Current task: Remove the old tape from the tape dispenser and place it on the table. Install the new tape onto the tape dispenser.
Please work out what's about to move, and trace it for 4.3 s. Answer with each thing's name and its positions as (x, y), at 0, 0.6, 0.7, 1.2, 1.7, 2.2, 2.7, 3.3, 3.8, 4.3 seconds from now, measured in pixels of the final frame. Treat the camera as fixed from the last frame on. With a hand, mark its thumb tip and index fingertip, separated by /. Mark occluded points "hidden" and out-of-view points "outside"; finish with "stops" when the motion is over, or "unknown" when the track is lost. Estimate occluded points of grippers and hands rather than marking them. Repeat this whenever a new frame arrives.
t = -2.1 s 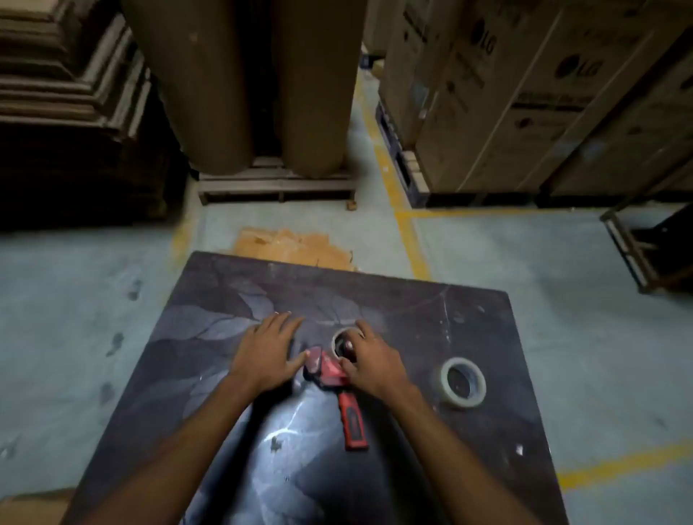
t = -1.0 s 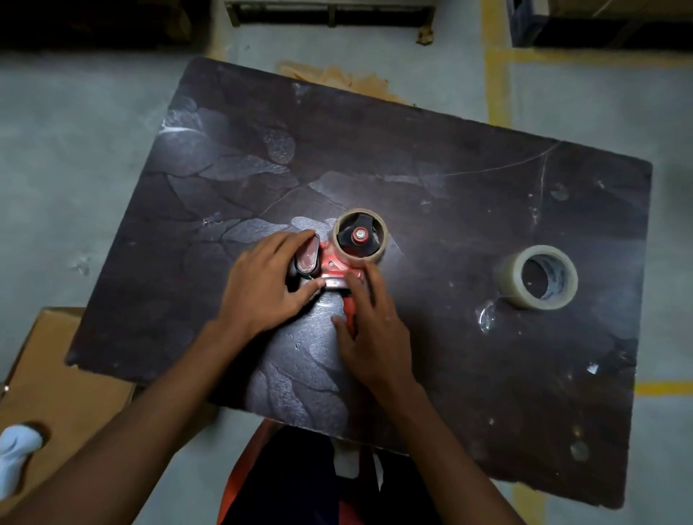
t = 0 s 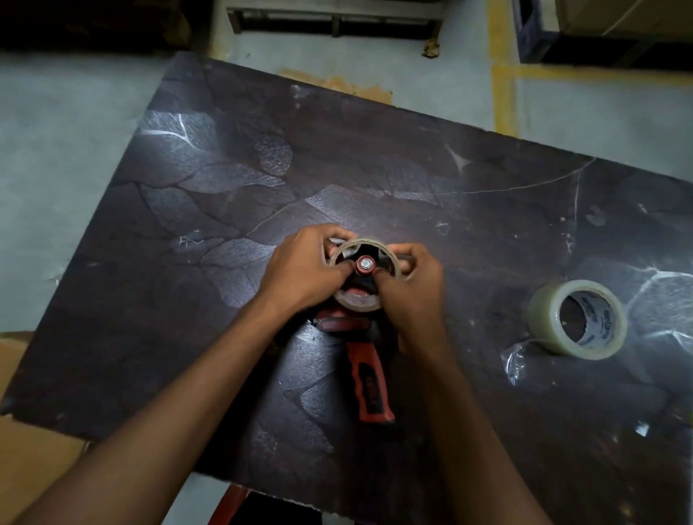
red and black tape dispenser: (346, 319) (347, 318) (346, 317) (356, 322) (367, 324) (375, 323) (381, 322) (372, 318) (350, 307) (326, 298)
nearly empty old tape roll: (364, 273) (369, 270) (381, 270) (456, 396) (472, 402) stops
full roll of clear tape: (578, 318) (578, 318) (578, 318) (578, 318) (578, 318) (566, 308) (516, 279) (426, 256) (361, 253) (344, 244)
left hand: (355, 265)/(355, 242) (347, 269)/(347, 235) (344, 270)/(345, 238) (348, 276)/(352, 248) (361, 276)/(369, 247) (370, 268)/(379, 239) (379, 265)/(385, 235) (374, 253)/(378, 231) (328, 230)/(335, 226) (315, 221)/(329, 215)
right hand: (375, 272)/(385, 255) (386, 256)/(392, 246) (406, 256)/(403, 248) (484, 374)/(471, 356) (488, 360)/(490, 354) (592, 316)/(601, 304) (551, 291)/(548, 270) (469, 264)/(459, 241) (393, 254)/(384, 234) (364, 214)/(352, 216)

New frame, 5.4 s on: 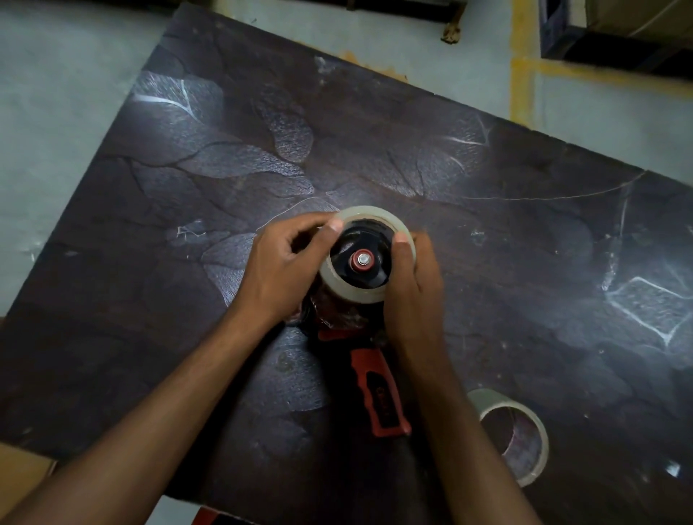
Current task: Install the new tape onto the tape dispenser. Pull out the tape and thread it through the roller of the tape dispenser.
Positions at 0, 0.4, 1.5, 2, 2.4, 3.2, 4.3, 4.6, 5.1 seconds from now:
red and black tape dispenser: (349, 328) (347, 332) (342, 326) (336, 328) (330, 332) (329, 329) (324, 325) (323, 329) (313, 330)
full roll of clear tape: (366, 254) (365, 257) (365, 261) (363, 270) (362, 270) (357, 272) (346, 268) (343, 270) (332, 270)
left hand: (335, 218)/(348, 216) (338, 225)/(344, 221) (313, 289)/(290, 246) (294, 322)/(273, 264) (288, 337)/(263, 294) (300, 341)/(315, 309) (283, 339)/(293, 320) (280, 349)/(304, 321) (258, 356)/(272, 333)
right hand: (400, 232)/(378, 241) (403, 245)/(390, 221) (378, 272)/(407, 227) (364, 289)/(406, 240) (363, 295)/(404, 246) (360, 293)/(399, 249) (328, 350)/(390, 282) (330, 350)/(389, 280) (323, 349)/(381, 279)

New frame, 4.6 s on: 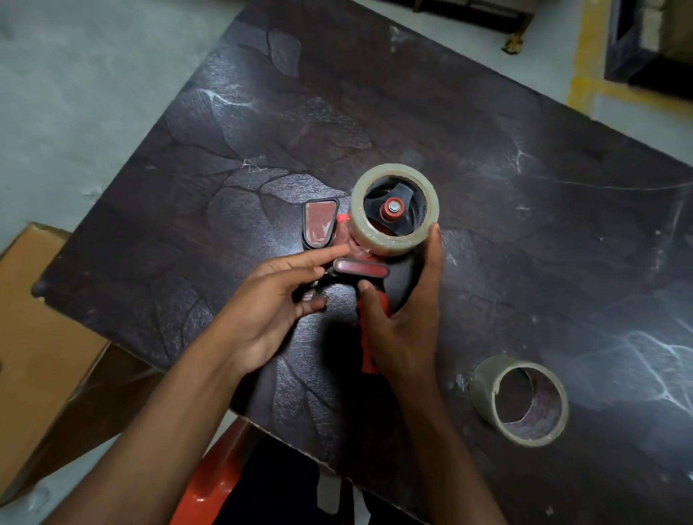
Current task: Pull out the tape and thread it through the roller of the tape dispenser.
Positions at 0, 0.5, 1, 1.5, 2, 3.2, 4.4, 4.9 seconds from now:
red and black tape dispenser: (363, 264) (354, 264) (356, 264) (352, 264) (337, 256) (365, 265) (407, 283) (403, 284)
full roll of clear tape: (393, 208) (382, 206) (387, 207) (383, 206) (368, 199) (417, 221) (460, 242) (453, 236)
left hand: (321, 275)/(348, 253) (300, 280)/(316, 260) (300, 258)/(310, 262) (297, 262)/(297, 259) (285, 257)/(287, 251) (325, 239)/(317, 245) (316, 213)/(317, 200) (334, 241)/(331, 240)
right hand: (366, 285)/(433, 227) (359, 285)/(425, 225) (361, 285)/(421, 227) (358, 286)/(417, 224) (342, 277)/(411, 215) (343, 279)/(355, 311) (373, 299)/(389, 327) (370, 303)/(385, 326)

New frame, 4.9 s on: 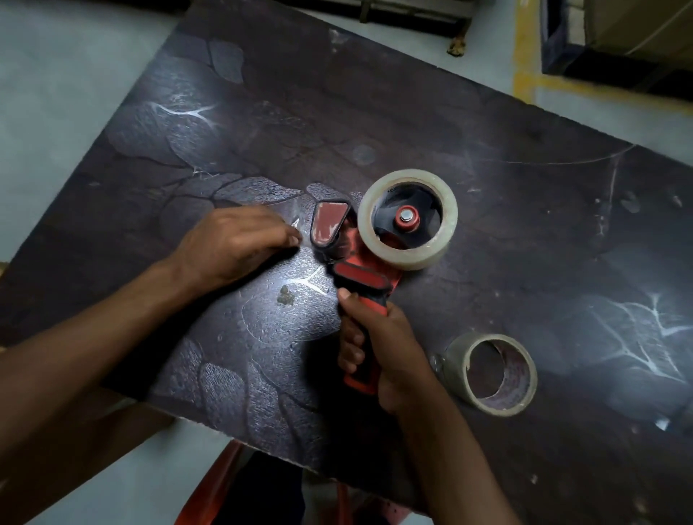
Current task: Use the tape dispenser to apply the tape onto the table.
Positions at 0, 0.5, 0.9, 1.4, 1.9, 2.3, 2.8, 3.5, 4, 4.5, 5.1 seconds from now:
red and black tape dispenser: (365, 272) (353, 283) (387, 365) (384, 358) (420, 454) outside outside outside outside outside outside
full roll of clear tape: (407, 219) (387, 219) (393, 298) (381, 292) (403, 385) (434, 464) outside outside outside outside outside
left hand: (293, 237)/(291, 237) (279, 297)/(303, 241) (282, 335)/(318, 255) (305, 379)/(341, 298) (316, 440)/(361, 351) outside/(380, 424) outside/(396, 453) outside/(431, 504) outside/(441, 521) outside outside
right hand: (335, 295)/(352, 315) (331, 309)/(342, 319) (363, 392)/(367, 406) (359, 392)/(369, 409) (409, 491)/(423, 500) outside outside outside outside outside outside

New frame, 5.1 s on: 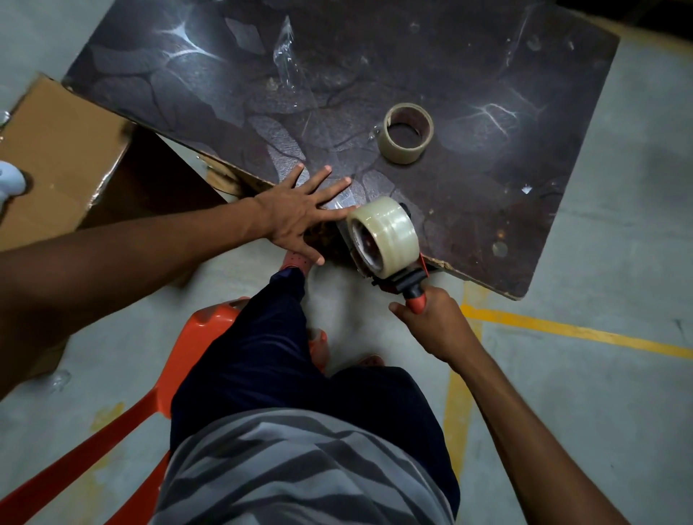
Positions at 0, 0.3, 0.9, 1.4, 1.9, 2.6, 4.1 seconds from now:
red and black tape dispenser: (396, 277) (394, 277) (397, 280) (399, 287) (389, 282) (386, 276) (478, 155)
full roll of clear tape: (382, 236) (385, 232) (386, 237) (385, 242) (376, 240) (381, 236) (521, 135)
left hand: (326, 260)/(360, 202) (327, 263)/(359, 197) (327, 267)/(361, 198) (323, 274)/(354, 211) (325, 274)/(358, 210) (327, 276)/(357, 203) (348, 179)/(348, 124)
right hand: (392, 303)/(410, 315) (389, 302)/(411, 316) (393, 308)/(411, 325) (395, 313)/(416, 326) (385, 309)/(408, 322) (377, 303)/(393, 312) (479, 164)/(499, 175)

